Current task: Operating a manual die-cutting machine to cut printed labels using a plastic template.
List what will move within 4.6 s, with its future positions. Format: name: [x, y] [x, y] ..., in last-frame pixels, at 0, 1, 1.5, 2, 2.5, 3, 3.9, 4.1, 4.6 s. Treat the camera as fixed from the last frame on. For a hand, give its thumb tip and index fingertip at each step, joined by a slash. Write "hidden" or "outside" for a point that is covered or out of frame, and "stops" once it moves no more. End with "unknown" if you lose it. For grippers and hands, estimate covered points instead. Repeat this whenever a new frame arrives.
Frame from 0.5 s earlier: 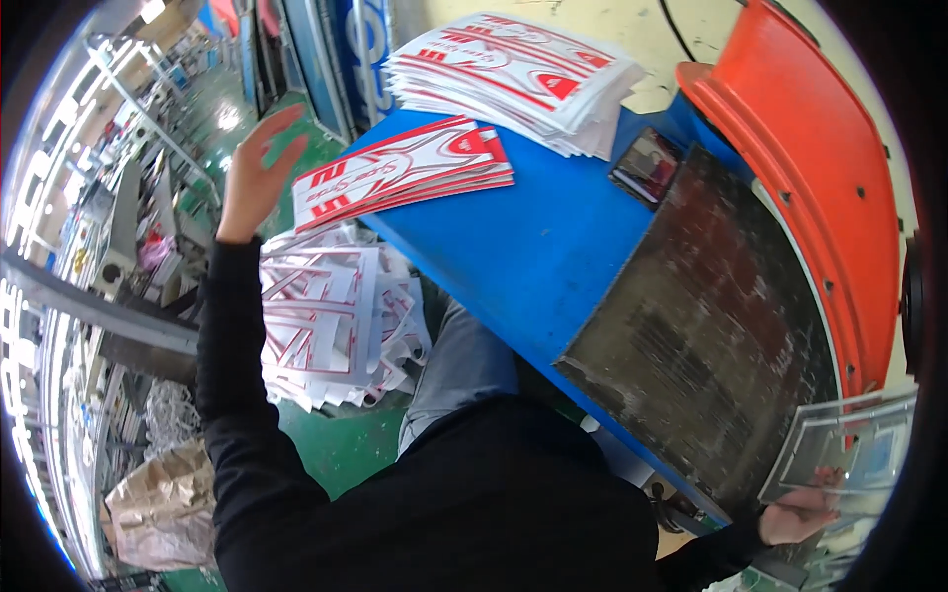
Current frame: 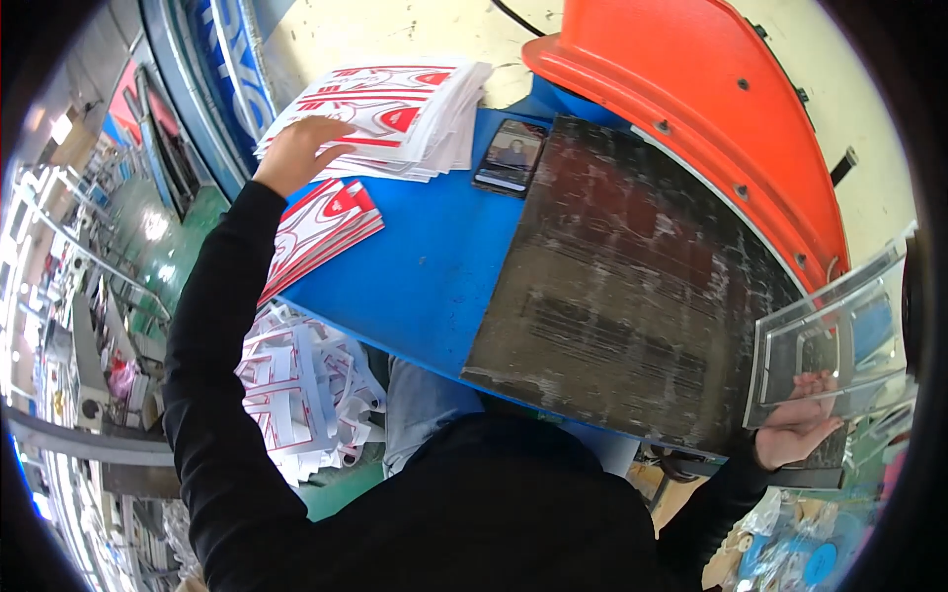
clear plastic die template: [829, 348] [847, 336] [765, 259] [659, 293] [629, 313] [627, 312] [639, 330] stops
red and white printed label sheet: [367, 107] [640, 286] [641, 278] stops
left hand: [345, 147]/[349, 128] [575, 405]/[635, 333] [578, 371]/[615, 291] [539, 310]/[559, 249] [503, 365]/[520, 245] [495, 364]/[516, 251] [479, 360]/[483, 248] stops
right hand: [837, 425]/[827, 368] [832, 431]/[815, 370] [762, 394]/[793, 352] [687, 395]/[729, 347] [650, 401]/[691, 353] [642, 404]/[683, 358] [686, 418]/[740, 334] stops

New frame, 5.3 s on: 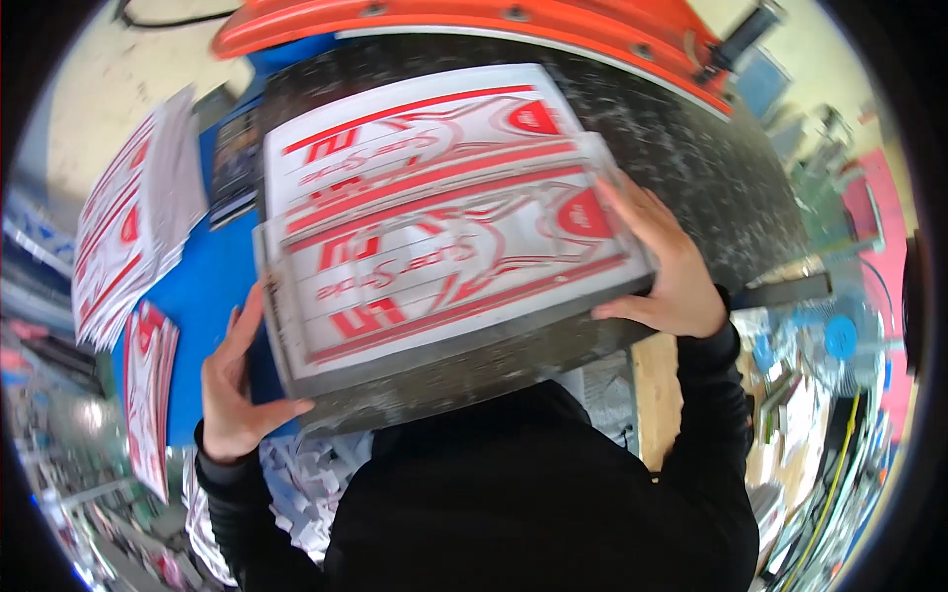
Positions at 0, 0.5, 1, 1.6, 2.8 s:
clear plastic die template: [452, 259] [441, 261] [431, 264] [431, 264] hidden
orange press swing head: [489, 12] [489, 12] [489, 12] outside [454, 202]
left hand: [312, 406]/[262, 285] [322, 412]/[270, 285] [289, 399]/[228, 272] [283, 392]/[201, 311] unknown
right hand: [597, 315]/[606, 181] [604, 317]/[612, 180] [720, 148]/[725, 92] [746, 4]/[744, 15] unknown

